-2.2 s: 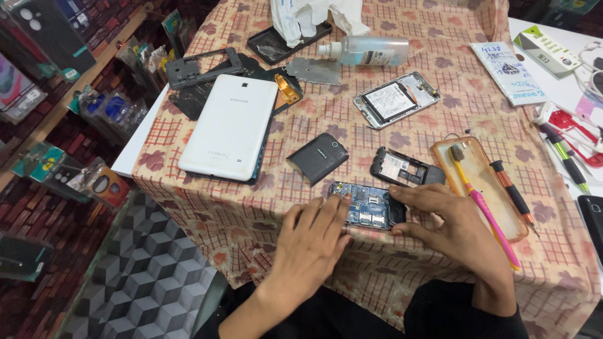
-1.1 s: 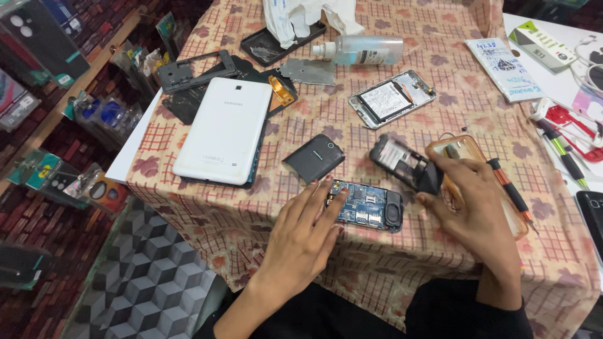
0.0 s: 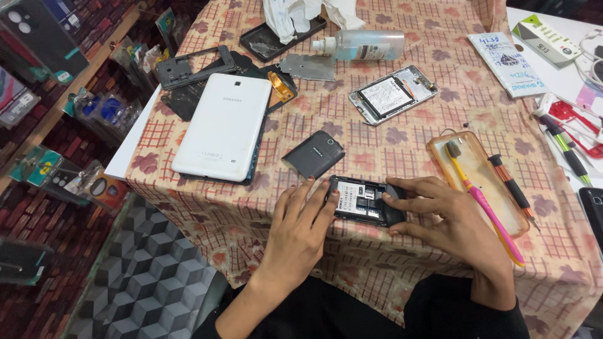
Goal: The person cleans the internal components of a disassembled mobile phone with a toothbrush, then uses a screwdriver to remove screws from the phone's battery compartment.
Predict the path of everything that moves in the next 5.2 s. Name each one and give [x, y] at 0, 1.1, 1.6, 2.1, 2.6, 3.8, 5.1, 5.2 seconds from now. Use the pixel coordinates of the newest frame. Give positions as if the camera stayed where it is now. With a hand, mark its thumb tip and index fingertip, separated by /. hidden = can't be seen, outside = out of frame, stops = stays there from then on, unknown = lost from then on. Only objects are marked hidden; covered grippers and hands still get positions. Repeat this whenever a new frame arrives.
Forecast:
orange and black screwdriver: [513, 188] [513, 188] [513, 188] [513, 188] [513, 188] [513, 188] [550, 177] [572, 169]
pink and yellow toothbrush: [482, 202] [482, 202] [482, 202] [482, 202] [470, 195] [486, 177] [487, 191] [502, 183]
left hand: [327, 218]/[332, 193] [336, 224]/[333, 200] [356, 251]/[376, 231] [355, 244]/[357, 236] [356, 240]/[355, 240] [363, 244]/[373, 231] stops
right hand: [393, 235]/[386, 197] [393, 237]/[385, 193] [396, 216]/[383, 194] [381, 252]/[389, 241] [466, 211]/[464, 194] [487, 186]/[495, 174] [530, 183]/[542, 175] [544, 174]/[558, 168]

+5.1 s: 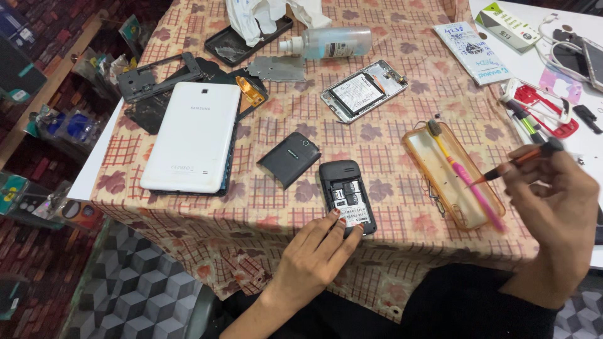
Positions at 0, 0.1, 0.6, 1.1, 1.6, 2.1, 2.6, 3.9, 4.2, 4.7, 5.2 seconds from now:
orange and black screwdriver: [515, 163] [534, 154] [514, 160] [503, 164] [500, 162] [518, 188] [420, 214] [399, 232] stops
pink and yellow toothbrush: [465, 177] [479, 168] [475, 173] stops
left hand: [346, 241]/[357, 225] [346, 240]/[357, 225] [343, 239]/[358, 224] [344, 238]/[360, 224] [343, 238]/[359, 223] [335, 237]/[355, 220] [336, 232]/[350, 217] [349, 237]/[353, 219] stops
right hand: [505, 166]/[515, 157] [517, 156]/[530, 149] [497, 160]/[507, 156] [490, 160]/[501, 157] [490, 160]/[500, 158] [493, 190]/[504, 181] [409, 219]/[408, 209] [399, 235]/[397, 225] stops

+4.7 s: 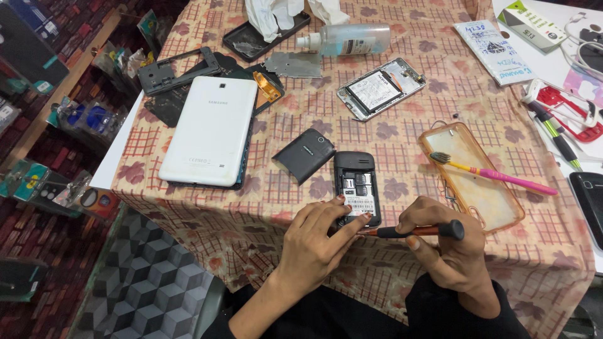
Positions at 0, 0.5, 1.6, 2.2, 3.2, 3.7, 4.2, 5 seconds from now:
orange and black screwdriver: [415, 231] [415, 230] [424, 213] [411, 214] [411, 210] [412, 196] [413, 200] [408, 201]
left hand: [357, 234]/[364, 216] [360, 235]/[366, 216] [356, 232]/[367, 215] [356, 232]/[367, 214] [353, 232]/[364, 214] [345, 230]/[362, 215] stops
right hand: [408, 236]/[406, 224] [411, 235]/[410, 223] [414, 218]/[414, 208] [405, 229]/[436, 203] [405, 220]/[438, 195] [388, 212]/[425, 183] [389, 219]/[433, 186] [398, 223]/[440, 195]

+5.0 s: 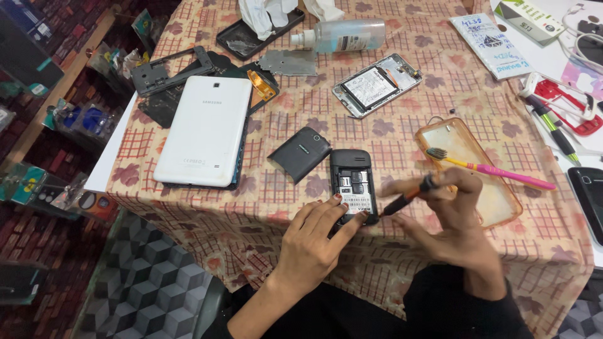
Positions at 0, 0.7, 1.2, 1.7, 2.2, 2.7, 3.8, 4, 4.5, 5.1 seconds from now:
small black phone with blue circuit board: [353, 187] [352, 187] [351, 187] [346, 190] [339, 188] stops
black phone inner housing with white label: [353, 187] [352, 187] [351, 187] [346, 190] [339, 188] stops
orange and black screwdriver: [406, 198] [537, 150] [522, 149] [455, 186] [379, 195] [369, 202] [371, 205] [370, 206] [366, 210] [367, 211]
left hand: [343, 227]/[359, 214] [341, 228]/[348, 213] [343, 231]/[343, 216] [324, 229]/[328, 212] [306, 234]/[328, 213] [312, 232]/[331, 211] stops
right hand: [396, 220]/[439, 192] [504, 161]/[562, 136] [498, 166]/[557, 141] [437, 199]/[506, 168] [364, 214]/[410, 178] [357, 218]/[378, 190] [358, 220]/[396, 196] [359, 222]/[396, 199] [357, 226]/[393, 201] [358, 227]/[395, 203]

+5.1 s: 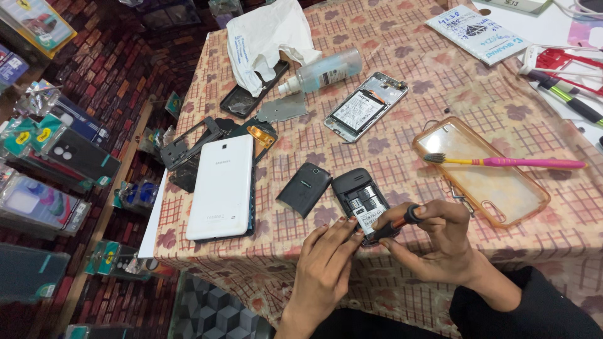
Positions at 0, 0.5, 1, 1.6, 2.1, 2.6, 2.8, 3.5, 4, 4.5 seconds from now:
small black phone with blue circuit board: [365, 205] [365, 205] [365, 206] [362, 205] [361, 204] [361, 204] [361, 204] [360, 205] [360, 207] [343, 204]
black phone inner housing with white label: [365, 205] [365, 205] [365, 206] [362, 205] [361, 204] [361, 204] [361, 204] [360, 205] [360, 207] [343, 204]
orange and black screwdriver: [394, 225] [394, 224] [392, 227] [384, 232] [381, 233] [380, 229] [377, 233] [386, 237] [489, 153] [514, 138]
left hand: [348, 254]/[359, 233] [348, 254]/[358, 233] [348, 255]/[358, 233] [345, 256]/[356, 233] [345, 255]/[353, 234] [346, 253]/[355, 233] [344, 255]/[354, 234] [344, 256]/[354, 232] [349, 257]/[363, 235] [346, 259]/[342, 230]
right hand: [390, 243]/[418, 212] [390, 243]/[417, 213] [389, 244]/[414, 216] [372, 249]/[396, 224] [372, 250]/[390, 226] [379, 243]/[398, 217] [377, 246]/[394, 223] [365, 251]/[400, 223] [470, 157]/[529, 134] [496, 138]/[552, 132]

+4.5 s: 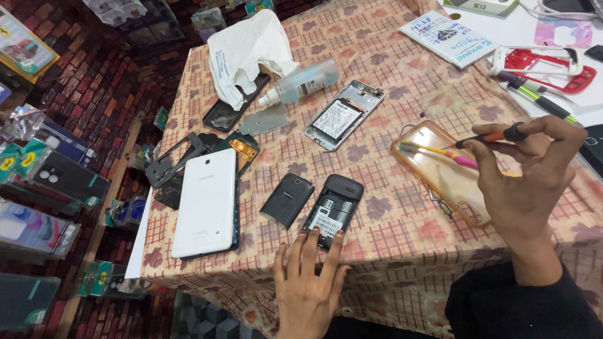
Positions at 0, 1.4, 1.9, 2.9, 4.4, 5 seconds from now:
small black phone with blue circuit board: [333, 211] [321, 210] [327, 235] [329, 226] [334, 229] [335, 229]
black phone inner housing with white label: [333, 211] [321, 210] [327, 235] [329, 226] [334, 229] [335, 229]
orange and black screwdriver: [490, 137] [442, 179] [401, 191] [397, 184] [394, 199] [391, 201]
left hand: [339, 265]/[332, 237] [352, 269]/[335, 230] [356, 272]/[345, 237] [310, 269]/[315, 246] [350, 275]/[354, 240] [349, 275]/[355, 240]
right hand: [474, 138]/[524, 130] [434, 179]/[481, 147] [394, 199]/[422, 163] [391, 203]/[418, 156] [389, 223]/[411, 175] [387, 224]/[409, 177]

